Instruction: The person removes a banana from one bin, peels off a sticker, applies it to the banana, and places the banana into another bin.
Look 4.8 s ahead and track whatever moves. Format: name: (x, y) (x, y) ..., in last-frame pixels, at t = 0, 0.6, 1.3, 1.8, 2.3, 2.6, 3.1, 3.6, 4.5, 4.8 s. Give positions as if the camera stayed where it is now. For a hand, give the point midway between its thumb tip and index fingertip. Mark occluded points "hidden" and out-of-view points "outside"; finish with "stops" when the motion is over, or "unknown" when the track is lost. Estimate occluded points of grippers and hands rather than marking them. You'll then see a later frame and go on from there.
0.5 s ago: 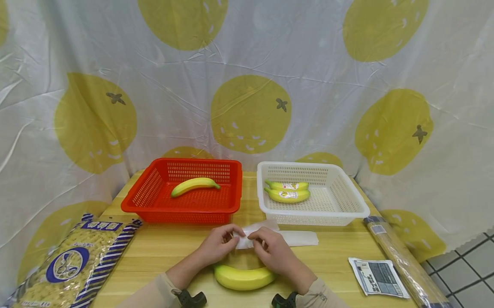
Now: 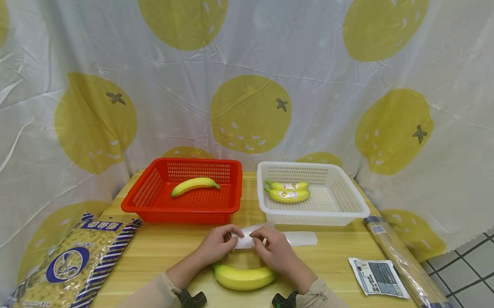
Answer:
yellow banana: (243, 279) (243, 279) (243, 279) (243, 279) (243, 279) (243, 279) (243, 279) (245, 278) (244, 261) (244, 260)
banana label sticker: hidden hidden hidden (240, 237) (243, 239) (246, 244) (245, 274) (246, 273) (245, 265) (244, 266)
left hand: (234, 240) (234, 242) (236, 236) (236, 240) (233, 236) (234, 241) (234, 267) (233, 268) (234, 260) (236, 260)
right hand: (248, 240) (248, 238) (249, 237) (241, 242) (244, 237) (246, 243) (241, 266) (239, 268) (239, 255) (237, 255)

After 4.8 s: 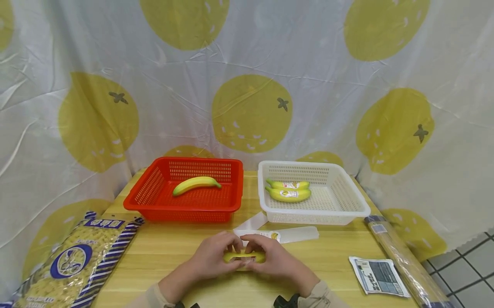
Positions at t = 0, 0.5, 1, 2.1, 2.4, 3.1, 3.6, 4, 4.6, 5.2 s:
yellow banana: (245, 258) (244, 260) (245, 260) (246, 261) (248, 263) (265, 274) (291, 195) (285, 208) (285, 204) (285, 204)
banana label sticker: (245, 264) (244, 260) (244, 260) (244, 261) (250, 261) (273, 274) (297, 196) (292, 199) (287, 203) (286, 203)
left hand: (237, 258) (233, 257) (236, 261) (236, 265) (236, 264) (265, 209) stops
right hand: (237, 253) (244, 255) (243, 261) (243, 264) (254, 263) (273, 274) (297, 200) (291, 210) (293, 206) (287, 202)

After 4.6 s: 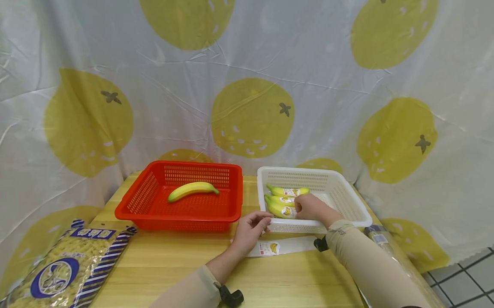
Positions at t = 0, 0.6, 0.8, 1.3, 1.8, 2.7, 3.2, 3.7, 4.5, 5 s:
yellow banana: (192, 187) (192, 187) (192, 187) (192, 187) (194, 187) (197, 186) (189, 177) (209, 200) (231, 288) (241, 291)
left hand: (267, 219) (269, 218) (270, 217) (189, 180) (173, 197) (174, 190) (168, 174) (169, 206) (195, 294) (210, 292)
right hand: (294, 215) (288, 211) (273, 205) (228, 215) (227, 217) (227, 217) (227, 217) (229, 219) (245, 222) (260, 251)

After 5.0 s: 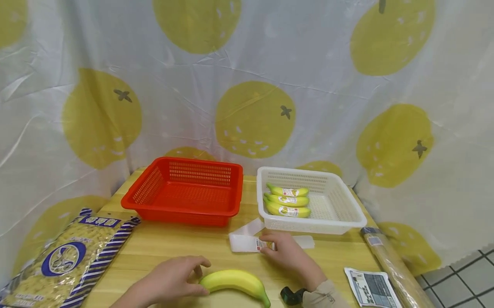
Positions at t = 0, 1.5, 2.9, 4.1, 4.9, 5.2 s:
white sticker backing strip: (256, 244) (247, 243) (255, 229) (251, 234) (253, 228) (255, 228)
banana label sticker: (262, 245) (256, 243) (247, 244) (241, 233) (247, 234) (246, 248)
left hand: (206, 279) (234, 235) (240, 248) (232, 234) (231, 240) (231, 254)
right hand: (255, 245) (261, 242) (242, 250) (253, 239) (254, 235) (246, 243)

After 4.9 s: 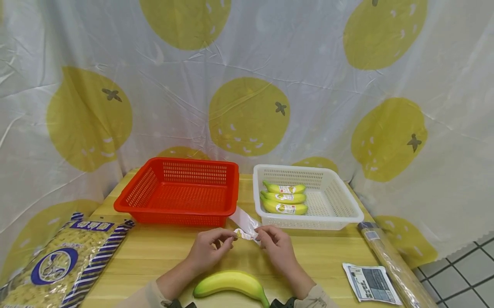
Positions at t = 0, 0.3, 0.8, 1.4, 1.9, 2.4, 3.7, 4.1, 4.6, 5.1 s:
yellow banana: (232, 281) (232, 281) (232, 281) (234, 277) (235, 262) stops
white sticker backing strip: (250, 228) (252, 228) (264, 238) stops
banana label sticker: (244, 234) (243, 248) (237, 273) (235, 271) (235, 259) (235, 258) (237, 262) (239, 260) stops
left hand: (229, 240) (229, 255) (226, 271) (223, 270) (228, 264) (229, 262) (228, 260) (229, 262) stops
right hand: (251, 234) (244, 243) (237, 264) (232, 266) (237, 254) (237, 254) (234, 262) (231, 263) (232, 263) (237, 264)

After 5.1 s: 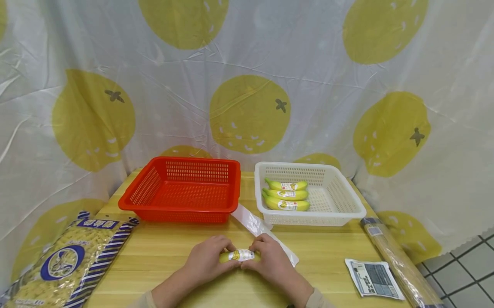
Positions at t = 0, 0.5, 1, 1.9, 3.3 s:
yellow banana: (240, 257) (240, 256) (241, 256) (266, 276) (286, 208)
banana label sticker: (242, 255) (242, 254) (242, 255) (269, 273) (288, 208)
left hand: (231, 261) (230, 259) (235, 259) (255, 218) (260, 211)
right hand: (239, 260) (242, 259) (242, 260) (273, 278) (295, 211)

